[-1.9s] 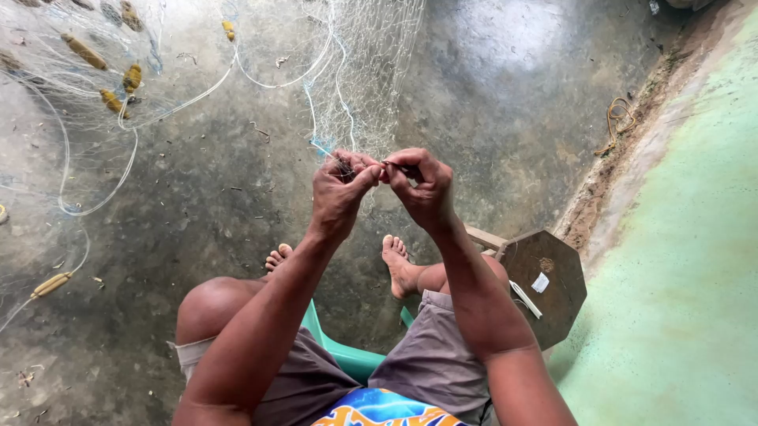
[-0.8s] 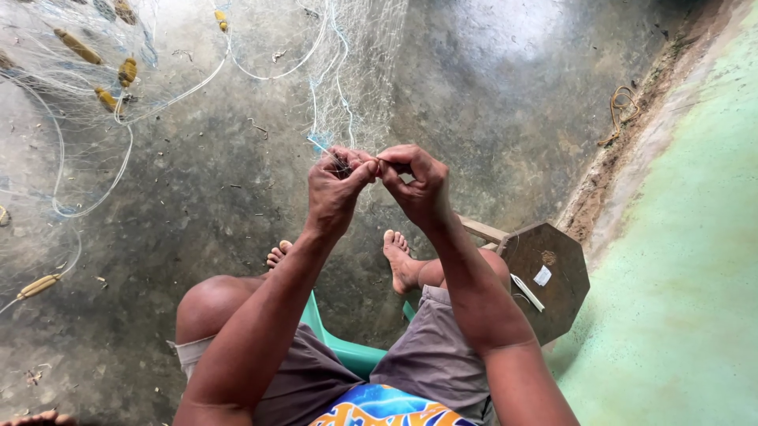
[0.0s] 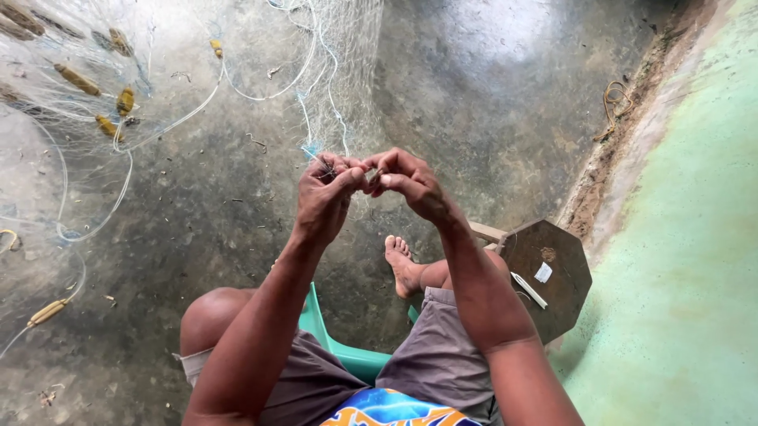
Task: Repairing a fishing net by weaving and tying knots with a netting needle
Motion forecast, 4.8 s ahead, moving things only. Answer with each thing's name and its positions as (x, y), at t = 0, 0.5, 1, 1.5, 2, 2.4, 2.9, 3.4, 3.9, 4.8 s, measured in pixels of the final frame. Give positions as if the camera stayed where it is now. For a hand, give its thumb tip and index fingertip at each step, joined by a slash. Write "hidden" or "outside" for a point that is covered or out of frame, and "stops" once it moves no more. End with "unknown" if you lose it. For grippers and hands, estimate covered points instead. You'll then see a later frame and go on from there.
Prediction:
clear fishing net with pale blue rope: (335, 92) (342, 94) (340, 97) (344, 97) (345, 98) (346, 99) stops
small razor blade: (374, 175) (390, 174) (391, 177) (388, 169) (379, 165) (377, 169) stops

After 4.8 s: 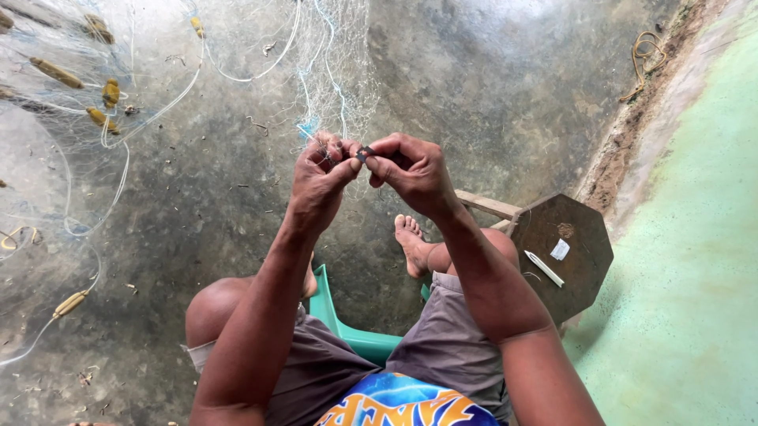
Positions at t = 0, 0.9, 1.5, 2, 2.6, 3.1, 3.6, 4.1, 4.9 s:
clear fishing net with pale blue rope: (334, 80) (330, 79) (338, 74) (346, 113) (360, 81) (369, 85) (388, 91) (385, 96) (417, 88)
small razor blade: (362, 154) (359, 152) (527, 101) (549, 273) (530, 291) stops
left hand: (361, 159)/(335, 153) (358, 156)/(332, 153) (344, 152)/(321, 157) (301, 142)/(293, 151) (323, 159)/(317, 156) (317, 155)/(314, 158) (339, 159)/(326, 163) (321, 139)/(318, 144) (356, 149)/(355, 151)
right hand: (368, 161)/(365, 154) (364, 158)/(363, 151) (521, 111)/(518, 103) (548, 275)/(548, 274) (434, 190)/(423, 186) (473, 165)/(463, 155) (471, 182)/(466, 176) (476, 178)/(471, 172) (494, 184)/(488, 180)

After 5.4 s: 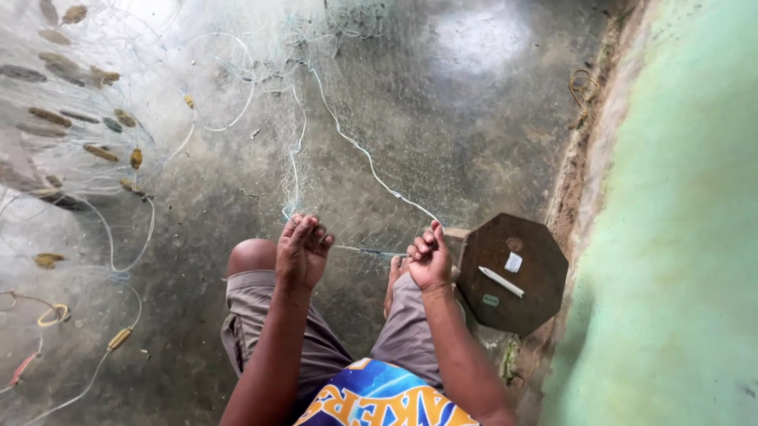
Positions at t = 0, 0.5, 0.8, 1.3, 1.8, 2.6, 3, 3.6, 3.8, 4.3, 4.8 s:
clear fishing net with pale blue rope: (343, 160) (313, 196) (303, 203) (310, 210) (343, 219) (339, 204) (378, 193) (361, 204) (367, 212) (366, 205) (331, 190)
left hand: (308, 218)/(302, 221) (233, 267)/(227, 268) (222, 313)/(217, 314) (228, 338)/(230, 338) (321, 366)/(324, 368) (364, 368)/(366, 366) (347, 405)/(345, 403) (348, 272)/(371, 293) (344, 276)/(360, 279) (274, 327)/(278, 324) (257, 305)/(263, 306)
right hand: (440, 226)/(434, 221) (436, 265)/(429, 259) (446, 278)/(440, 271) (434, 300)/(428, 293) (440, 316)/(437, 309) (425, 361)/(417, 361) (430, 383)/(425, 381) (430, 366)/(428, 363) (445, 395)/(445, 388) (478, 339)/(473, 333) (453, 301)/(457, 295)

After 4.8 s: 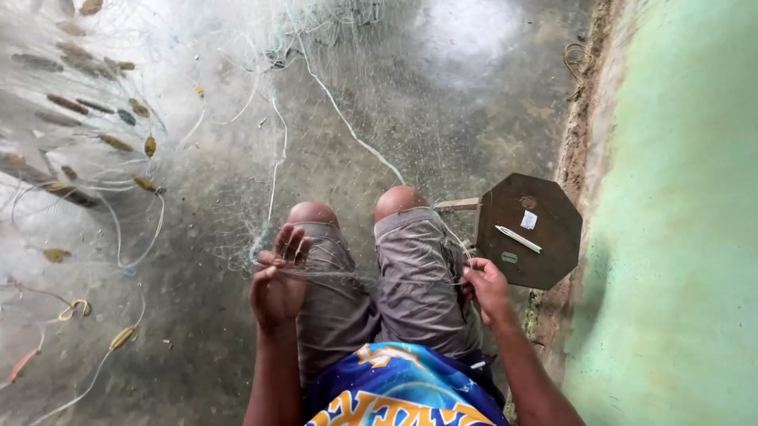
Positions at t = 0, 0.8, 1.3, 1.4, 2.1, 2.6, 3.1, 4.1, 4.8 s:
clear fishing net with pale blue rope: (338, 160) (339, 135) (338, 134) (336, 133) (357, 145) (362, 138) (348, 149) (301, 127) (298, 134)
white netting needle: (519, 239) (519, 239) (519, 239) (519, 239) (517, 237) (511, 229) (449, 189) (369, 204) (346, 193)
left hand: (274, 269)/(280, 268) (270, 246)/(281, 227) (296, 215)/(299, 199) (292, 212)/(302, 185) (284, 203)/(281, 197) (288, 207)/(286, 200) (293, 205)/(291, 198) (310, 199)/(301, 195) (314, 195)/(312, 191)
right hand: (465, 270)/(468, 264) (455, 262)/(458, 249) (455, 256)/(455, 243) (458, 256)/(456, 247) (527, 240)/(525, 239) (515, 230)/(517, 230) (455, 191)/(455, 182) (361, 210)/(350, 200) (347, 203)/(345, 194)

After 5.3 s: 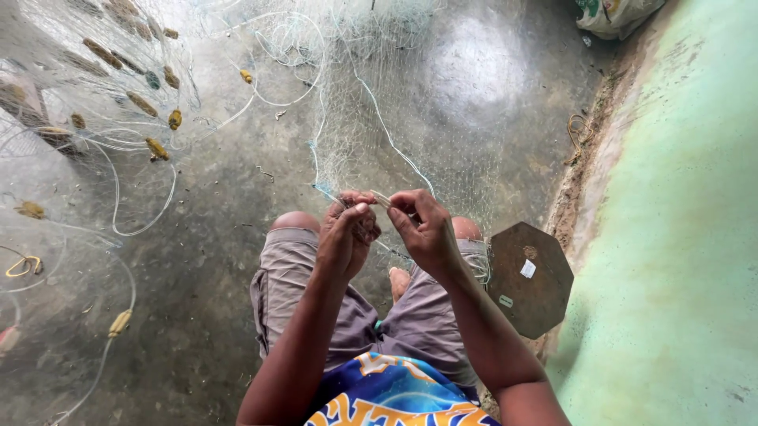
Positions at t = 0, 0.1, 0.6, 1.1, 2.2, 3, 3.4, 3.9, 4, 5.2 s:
clear fishing net with pale blue rope: (361, 136) (361, 135) (362, 133) (355, 136) (348, 138) (325, 137) (315, 135) (307, 136) (308, 136) (319, 147)
white netting needle: (388, 202) (387, 201) (373, 204) (436, 127) (410, 244) (415, 236) (395, 211) (380, 212) (380, 211) (351, 287)
left hand: (365, 204)/(364, 198) (365, 204)/(364, 198) (369, 210)/(365, 206) (372, 210)/(370, 202) (374, 215)/(370, 203) (333, 219)/(328, 211) (332, 215)/(320, 202) (334, 222)/(314, 201) (333, 221)/(314, 201) (317, 211)/(310, 197)
right hand: (390, 208)/(389, 202) (387, 206)/(388, 201) (363, 200)/(365, 196) (444, 106)/(422, 106) (385, 232)/(374, 235) (381, 252)/(374, 249) (359, 222)/(358, 218) (347, 217)/(346, 216) (347, 216)/(347, 215) (351, 267)/(330, 265)

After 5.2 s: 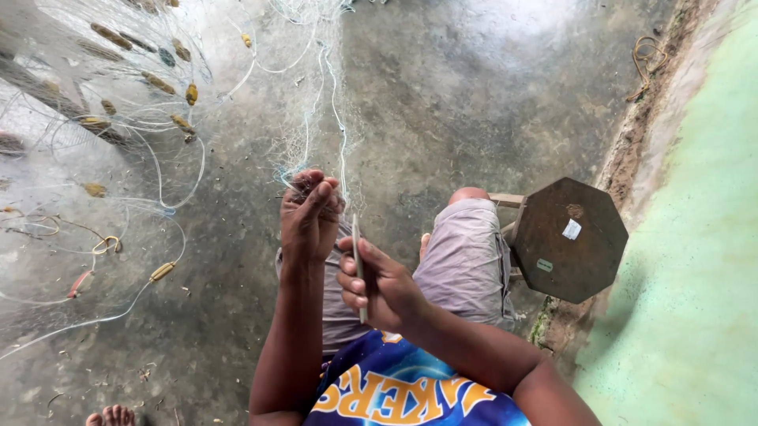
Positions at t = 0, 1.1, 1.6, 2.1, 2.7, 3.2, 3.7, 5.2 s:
clear fishing net with pale blue rope: (320, 118) (318, 118) (300, 118) (308, 113) (297, 114) (303, 107) (274, 97) (291, 104)
white netting needle: (359, 267) (389, 161) (421, 155) (426, 174) (446, 145) (412, 119) (396, 121) (378, 64)
left hand: (326, 187)/(317, 174) (332, 189)/(320, 180) (323, 188)/(312, 180) (320, 186)/(313, 179) (323, 188)/(316, 186) (328, 198)/(321, 186) (276, 180)/(267, 176) (300, 192)/(293, 197)
right hand: (362, 244)/(340, 244) (386, 173)/(377, 173) (414, 159)/(404, 170) (413, 182)/(428, 185) (427, 147)/(420, 153) (398, 125)/(392, 128) (382, 129)/(378, 130) (361, 74)/(360, 73)

